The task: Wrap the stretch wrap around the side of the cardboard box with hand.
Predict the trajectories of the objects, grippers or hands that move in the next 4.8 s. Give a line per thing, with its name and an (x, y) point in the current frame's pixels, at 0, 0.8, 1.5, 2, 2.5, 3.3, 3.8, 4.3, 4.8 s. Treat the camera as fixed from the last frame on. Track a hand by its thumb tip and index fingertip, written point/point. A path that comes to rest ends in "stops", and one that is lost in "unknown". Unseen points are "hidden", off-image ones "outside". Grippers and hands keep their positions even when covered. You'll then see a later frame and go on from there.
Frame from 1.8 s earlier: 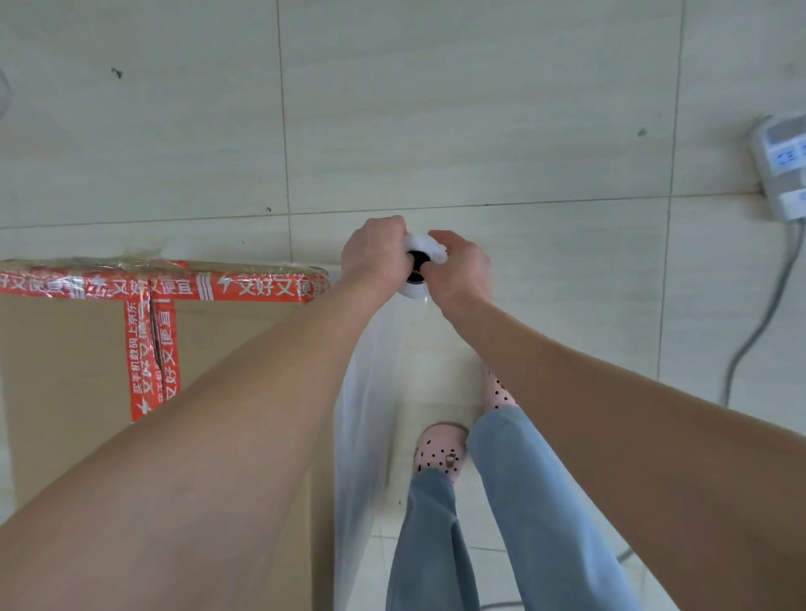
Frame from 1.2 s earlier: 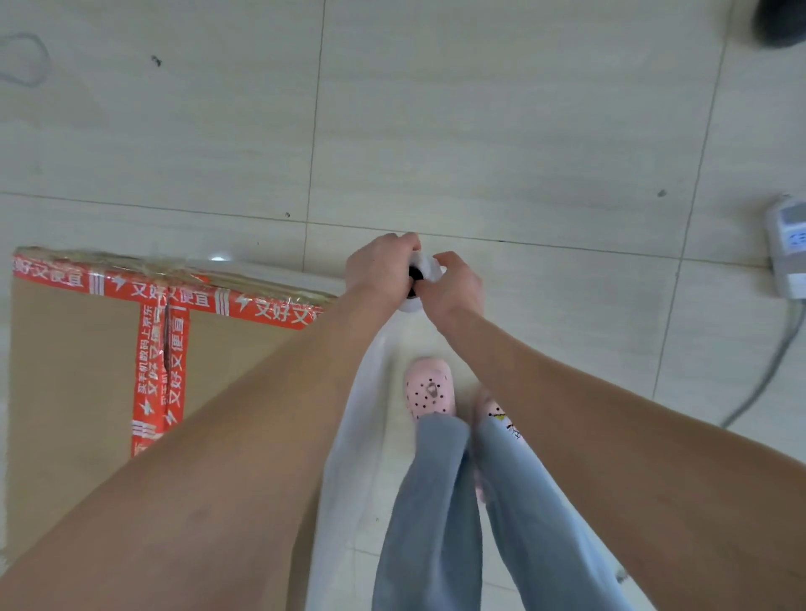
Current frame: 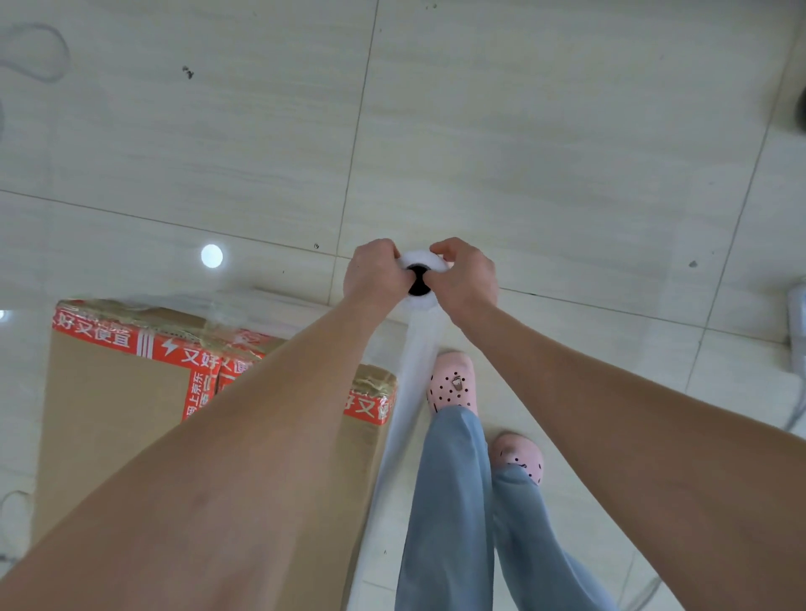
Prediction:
white stretch wrap roll: (419, 278) (371, 249) (345, 233) (320, 211) (307, 198) (275, 187) (228, 191) (192, 184) (175, 188)
clear stretch film sheet: (409, 378) (386, 317) (364, 308) (349, 286) (339, 276) (311, 269) (281, 261) (256, 247) (232, 244)
left hand: (403, 273)/(398, 268) (356, 243)/(352, 239) (320, 228)/(330, 214) (302, 213)/(296, 216) (284, 199)/(290, 197) (261, 202)/(261, 201) (214, 201)/(215, 205) (186, 190)/(180, 203) (157, 195)/(158, 194)
right hand: (433, 271)/(432, 246) (378, 244)/(385, 214) (341, 238)/(354, 211) (319, 198)/(318, 177) (306, 195)/(314, 181) (275, 174)/(271, 164) (222, 178)/(225, 165) (185, 171)/(189, 151) (170, 179)/(177, 163)

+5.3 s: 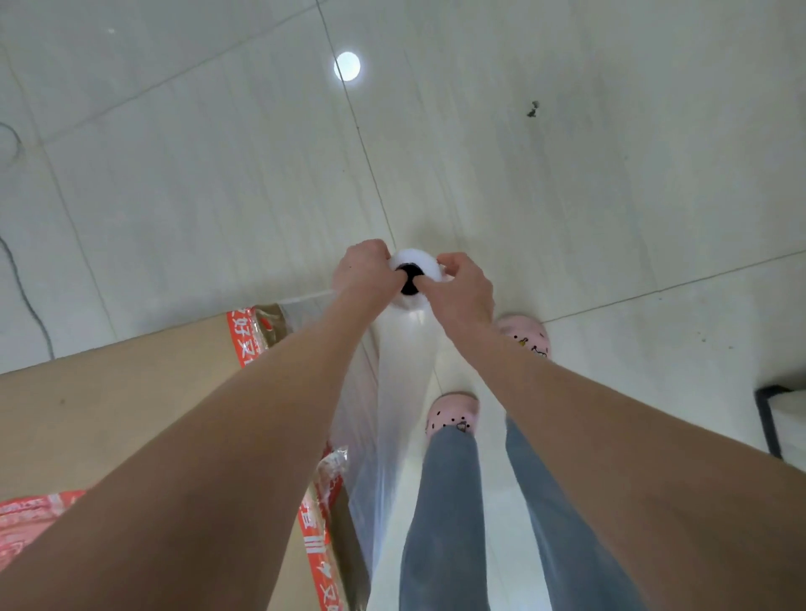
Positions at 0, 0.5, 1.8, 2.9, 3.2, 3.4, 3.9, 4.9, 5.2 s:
white stretch wrap roll: (412, 277) (401, 252) (322, 192) (252, 146) (246, 136) (227, 123) (196, 125) (165, 73) (174, 69)
clear stretch film sheet: (399, 384) (390, 368) (327, 327) (276, 238) (271, 224) (259, 203) (234, 194) (208, 144) (218, 152)
left hand: (397, 270)/(388, 266) (380, 244)/(380, 230) (302, 193)/(293, 196) (238, 150)/(229, 158) (222, 133)/(224, 133) (212, 128)/(208, 137) (186, 135)/(185, 132) (154, 79)/(160, 93) (165, 74)/(168, 85)
right hand: (422, 273)/(440, 253) (404, 252)/(421, 226) (329, 173)/(320, 158) (255, 131)/(260, 116) (241, 116)/(237, 109) (223, 96)/(212, 91) (194, 108)/(192, 105) (159, 43)/(138, 46) (167, 47)/(155, 27)

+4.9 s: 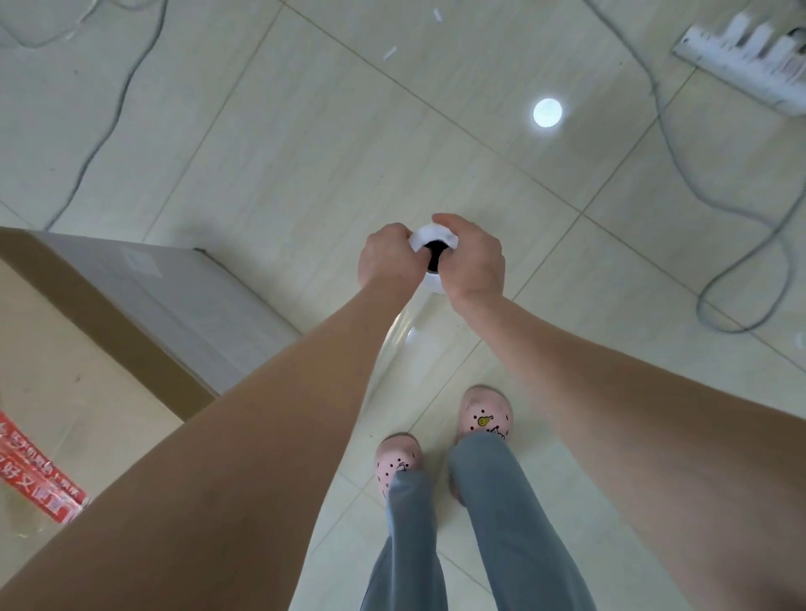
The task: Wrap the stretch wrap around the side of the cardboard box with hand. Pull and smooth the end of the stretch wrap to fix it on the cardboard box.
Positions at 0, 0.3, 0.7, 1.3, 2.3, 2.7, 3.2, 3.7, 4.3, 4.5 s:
white stretch wrap roll: (435, 254) (443, 263) (443, 278) (451, 304) (465, 334) (463, 330) (463, 335) (461, 322) (478, 330) (477, 331)
clear stretch film sheet: (401, 340) (400, 349) (399, 386) (326, 501) (317, 469) (315, 475) (316, 467) (317, 458) (322, 451) (322, 463)
left hand: (423, 246)/(413, 249) (434, 266)/(426, 250) (412, 304)/(393, 259) (422, 329)/(390, 292) (414, 302)/(409, 289) (407, 296)/(406, 303) (383, 303)/(386, 294) (424, 292)/(410, 281) (433, 292)/(431, 287) (431, 298)/(429, 304)
right hand: (457, 250)/(441, 214) (458, 259)/(467, 220) (451, 296)/(464, 246) (450, 314)/(436, 272) (428, 295)/(416, 283) (429, 288)/(429, 297) (437, 292)/(438, 303) (424, 282)/(432, 242) (452, 296)/(429, 269) (443, 301)/(438, 292)

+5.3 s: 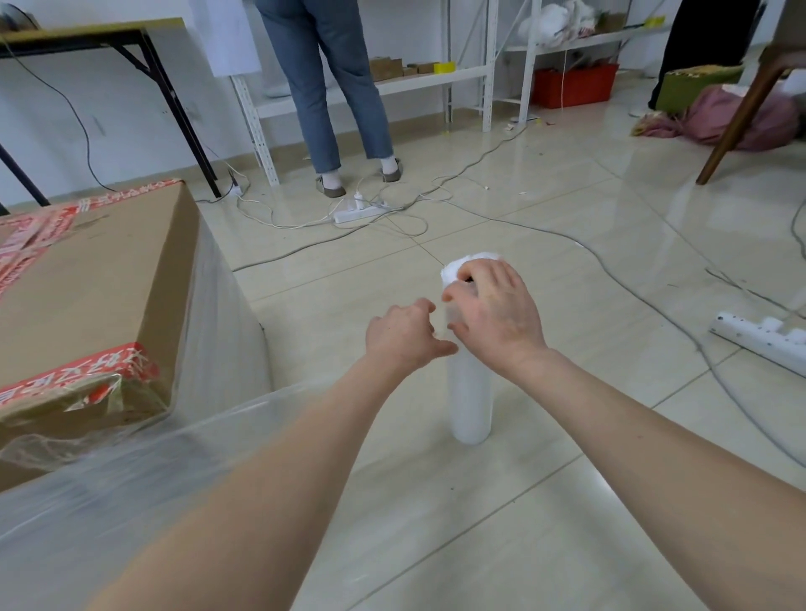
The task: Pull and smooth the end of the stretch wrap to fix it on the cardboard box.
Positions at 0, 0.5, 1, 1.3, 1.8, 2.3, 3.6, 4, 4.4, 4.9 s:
white stretch wrap roll: (470, 365) (484, 347) (484, 339) stops
clear stretch film sheet: (189, 454) (202, 453) (199, 451) (202, 449) (196, 446) (213, 449) (189, 460) (236, 470) (236, 465) (216, 469)
left hand: (450, 341)/(432, 309) (432, 328)/(438, 333) (445, 334)/(446, 345) (454, 337)/(451, 344) (438, 356)/(428, 338) (450, 356)/(449, 361) (421, 386)/(420, 373) (461, 390)/(458, 388) (452, 386)/(452, 391) (389, 377)/(394, 378)
right hand: (461, 335)/(460, 304) (496, 292)/(490, 261) (468, 342)/(460, 319) (489, 385)/(484, 370) (481, 370)/(491, 365) (459, 354)/(447, 342) (467, 378)/(473, 381) (471, 379)/(474, 379) (461, 385)/(461, 391) (480, 385)/(486, 391)

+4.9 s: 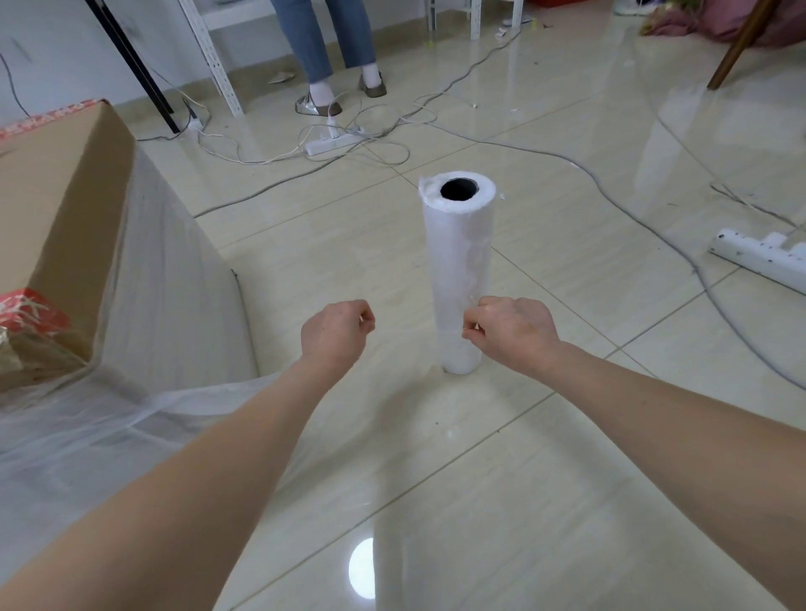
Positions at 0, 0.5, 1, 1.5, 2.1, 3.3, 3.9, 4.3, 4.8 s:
clear stretch film sheet: (176, 422) (220, 416) (210, 411) (221, 413) (223, 413) (209, 423) (220, 424) (237, 423) (220, 422)
left hand: (363, 316)/(369, 317) (439, 336)/(439, 338) (429, 342)/(433, 346) (450, 370)/(432, 335) (426, 348)/(428, 351) (391, 357)/(394, 360) (397, 365)/(398, 344) (430, 353)/(427, 358) (389, 357)/(391, 364)
right hand: (460, 319)/(467, 325) (466, 324)/(469, 322) (455, 338)/(452, 342) (468, 333)/(476, 340) (442, 354)/(439, 348) (474, 351)/(467, 358) (449, 351)/(442, 356) (446, 344)/(444, 351) (459, 348)/(454, 357)

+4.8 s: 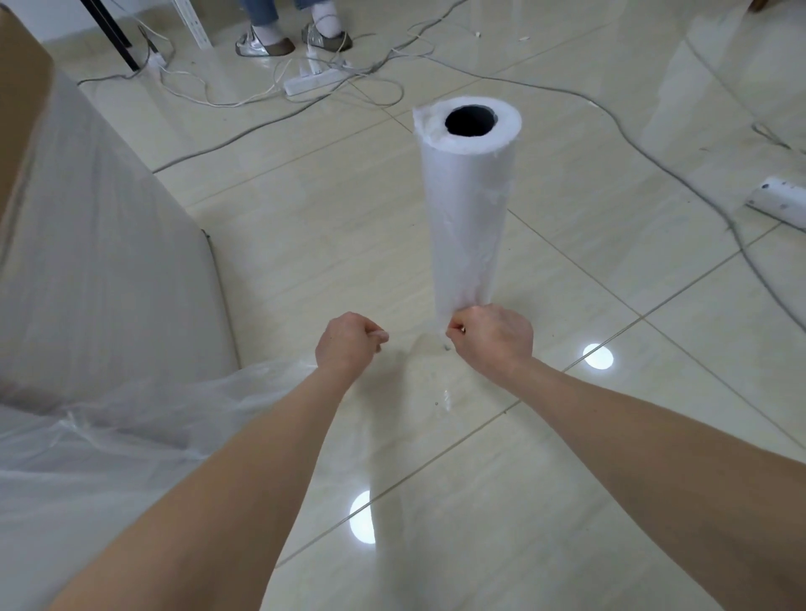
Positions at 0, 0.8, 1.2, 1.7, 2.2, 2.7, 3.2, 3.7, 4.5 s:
clear stretch film sheet: (183, 413) (204, 412) (180, 414) (176, 418) (205, 413) (187, 417) stops
left hand: (381, 331)/(384, 339) (397, 336)/(406, 340) (362, 329)/(359, 333) (384, 367)/(386, 372) (426, 360)/(422, 311) (374, 351)/(375, 356) (380, 365)/(381, 371) (369, 368)/(373, 375) (380, 362)/(376, 369)
right hand: (462, 321)/(456, 330) (453, 331)/(452, 339) (481, 334)/(475, 339) (419, 353)/(407, 311) (435, 332)/(435, 337) (443, 333)/(440, 344) (405, 378)/(405, 356) (400, 423)/(395, 400) (404, 360)/(397, 331)

